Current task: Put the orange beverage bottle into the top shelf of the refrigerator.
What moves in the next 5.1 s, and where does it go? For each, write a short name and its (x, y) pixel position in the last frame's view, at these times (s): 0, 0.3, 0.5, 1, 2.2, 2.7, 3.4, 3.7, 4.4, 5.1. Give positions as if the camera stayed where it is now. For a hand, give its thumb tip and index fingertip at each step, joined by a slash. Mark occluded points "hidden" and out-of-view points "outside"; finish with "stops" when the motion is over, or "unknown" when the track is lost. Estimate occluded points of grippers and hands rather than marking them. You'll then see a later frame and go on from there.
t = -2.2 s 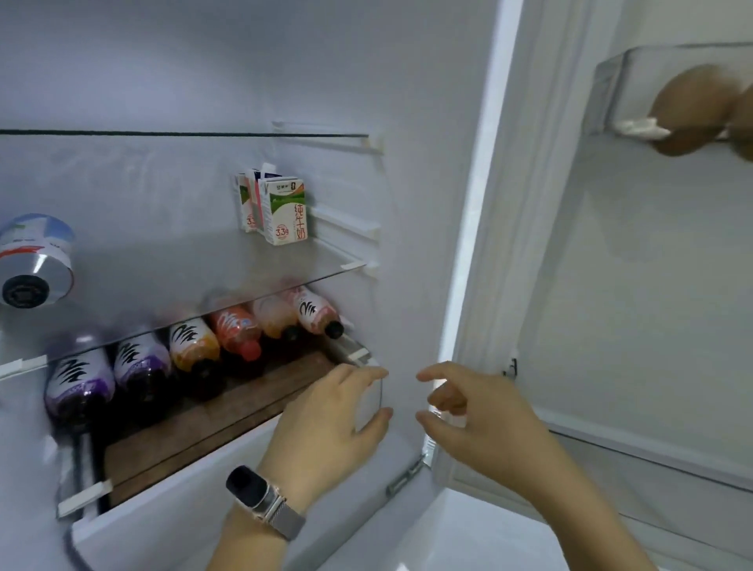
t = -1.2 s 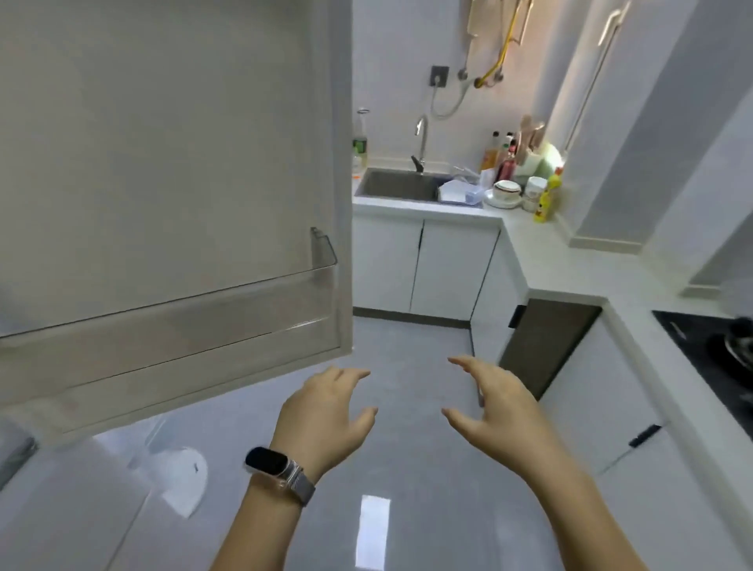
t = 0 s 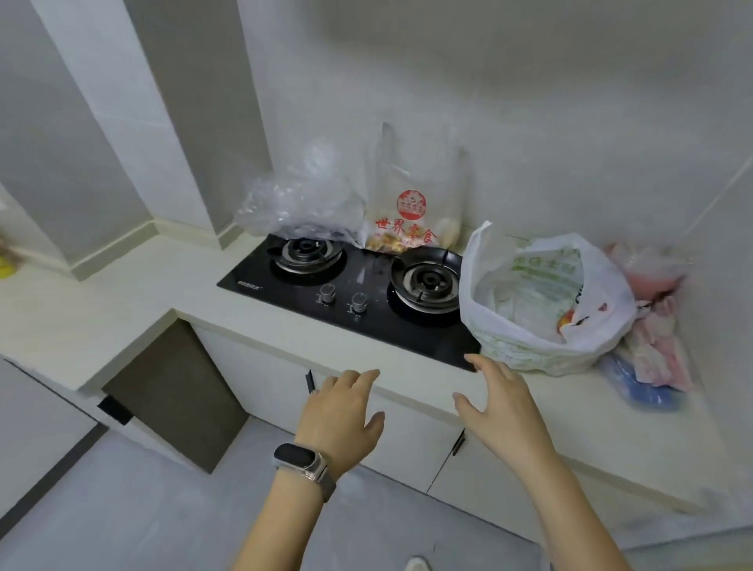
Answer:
orange beverage bottle: (566, 319) (566, 319) (566, 319) (566, 319) (583, 306) (574, 307) (531, 295) (539, 274) (408, 297) outside
white plastic bag with green print: (544, 303) (544, 303) (544, 303) (544, 303) (555, 291) (552, 280) (561, 259) (561, 259) (561, 259) hidden
left hand: (387, 399)/(381, 354) (458, 345)/(452, 310) (476, 336)/(471, 309) (495, 311)/(500, 297) (534, 286)/(535, 270) (538, 286)/(542, 272) (539, 290)/(525, 253) (565, 272)/(557, 241) (455, 256)/(423, 257) (197, 567)/outside
right hand: (456, 391)/(466, 350) (511, 348)/(512, 318) (521, 336)/(524, 313) (532, 316)/(535, 301) (588, 289)/(598, 273) (577, 297)/(587, 277) (553, 257)/(561, 255) (577, 198)/(580, 194) (480, 275)/(474, 262) (259, 455)/(222, 422)

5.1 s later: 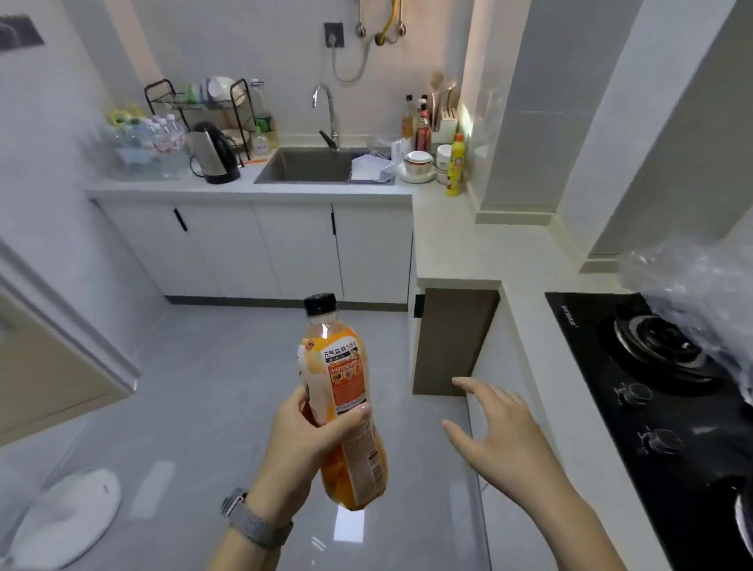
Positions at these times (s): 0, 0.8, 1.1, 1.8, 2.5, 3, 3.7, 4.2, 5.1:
orange beverage bottle: (341, 406) outside outside hidden hidden hidden hidden hidden hidden
left hand: (369, 411)/(348, 372) outside outside unknown
right hand: (444, 414)/(450, 370) (125, 435)/(96, 393) outside outside unknown

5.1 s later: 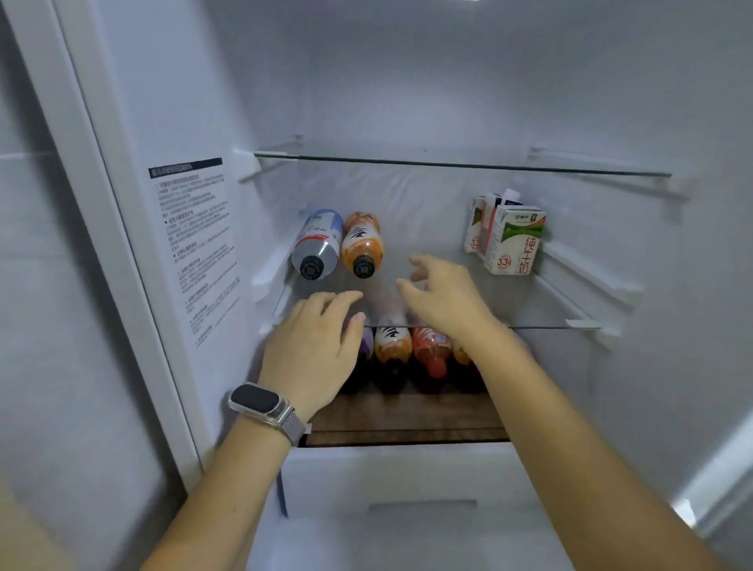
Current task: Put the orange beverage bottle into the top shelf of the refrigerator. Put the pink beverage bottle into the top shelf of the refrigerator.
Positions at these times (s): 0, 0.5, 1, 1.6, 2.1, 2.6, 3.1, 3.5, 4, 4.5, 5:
left hand: (358, 311)/(360, 286) (480, 489)/(480, 446) outside unknown
right hand: (396, 278)/(410, 256) (516, 495)/(520, 466) outside unknown

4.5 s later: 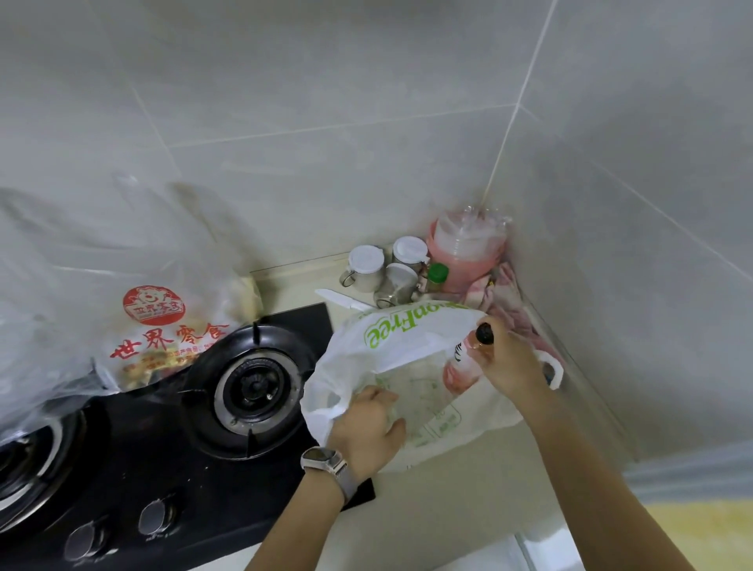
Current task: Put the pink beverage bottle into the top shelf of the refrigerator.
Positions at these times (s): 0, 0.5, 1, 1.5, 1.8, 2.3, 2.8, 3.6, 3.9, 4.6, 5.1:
pink beverage bottle: (465, 363) (462, 379) (448, 386) (399, 409) (373, 433) outside hidden hidden hidden hidden hidden
white plastic bag with green print: (418, 380) (417, 392) (418, 410) (443, 465) (443, 465) (443, 465) hidden hidden hidden hidden hidden
left hand: (403, 413)/(398, 387) (390, 428)/(389, 395) (395, 452)/(389, 417) (425, 474)/(356, 389) (404, 511)/(362, 469) outside unknown
right hand: (467, 349)/(476, 326) (460, 374)/(476, 366) (451, 376)/(467, 371) (405, 404)/(425, 406) (370, 429)/(377, 428) outside unknown

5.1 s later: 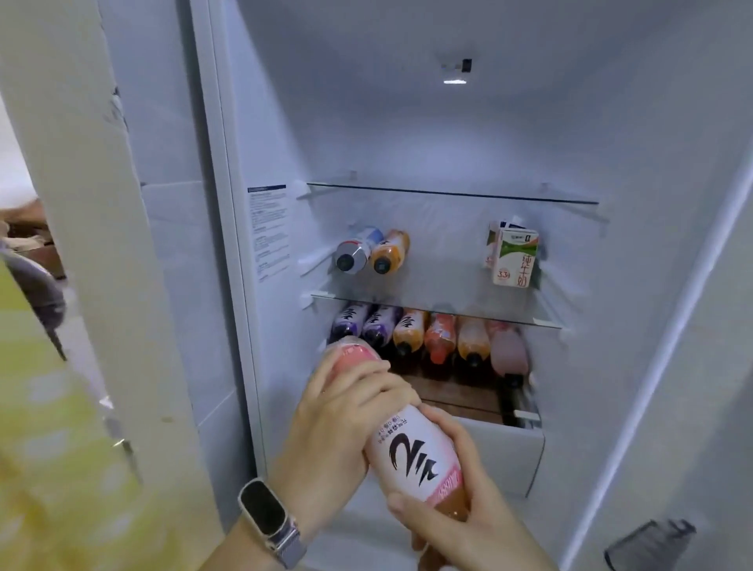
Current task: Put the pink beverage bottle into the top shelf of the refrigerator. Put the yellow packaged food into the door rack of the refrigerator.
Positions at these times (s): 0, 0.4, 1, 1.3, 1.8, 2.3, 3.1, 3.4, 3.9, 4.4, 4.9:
pink beverage bottle: (402, 438) (393, 318) (433, 270) (426, 257) (416, 247) (415, 251) (413, 258) (413, 258) hidden hidden hidden
left hand: (378, 422)/(417, 402) (368, 328)/(369, 275) (370, 284)/(379, 283) (371, 283)/(374, 290) (370, 284)/(374, 289) (371, 283)/(376, 288) (404, 381)/(408, 353) (419, 476)/(426, 430) outside unknown
right hand: (385, 516)/(407, 413) (372, 362)/(405, 310) (428, 278)/(455, 254) (412, 265)/(442, 253) (404, 257)/(426, 247) (410, 247)/(422, 235) (441, 369)/(448, 349) (456, 488)/(486, 441) outside unknown

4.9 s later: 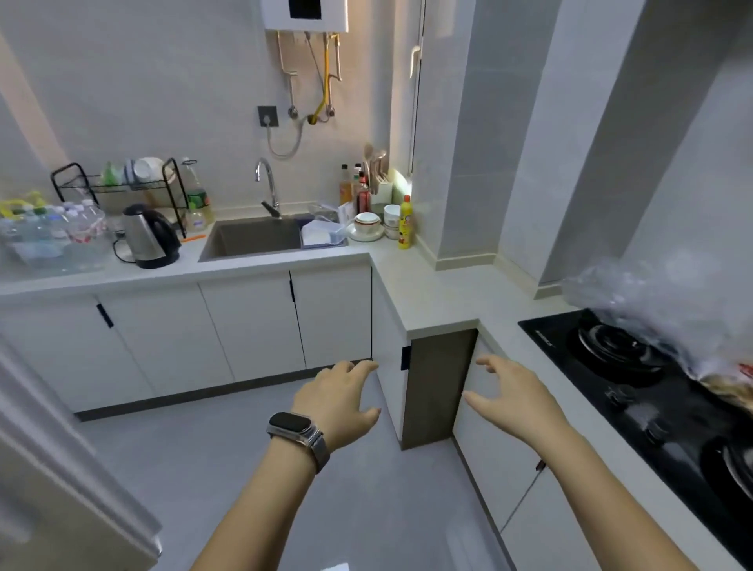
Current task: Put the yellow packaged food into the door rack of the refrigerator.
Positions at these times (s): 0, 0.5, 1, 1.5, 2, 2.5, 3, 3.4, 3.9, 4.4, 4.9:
translucent snack bag with red logo: (738, 371) (738, 371) (738, 371) (738, 371) outside outside outside outside outside outside outside
left hand: (384, 395)/(382, 348) (530, 368)/(535, 337) (635, 353)/(640, 336) (678, 331)/(692, 322) (689, 338)/(714, 339) (696, 340)/(708, 330) outside (711, 347)/(678, 344) (736, 339)/(724, 320) (741, 330)/(732, 291) (751, 307)/(752, 313)
right hand: (463, 387)/(474, 353) (601, 384)/(621, 365) (712, 366)/(727, 356) outside outside outside outside outside outside outside outside

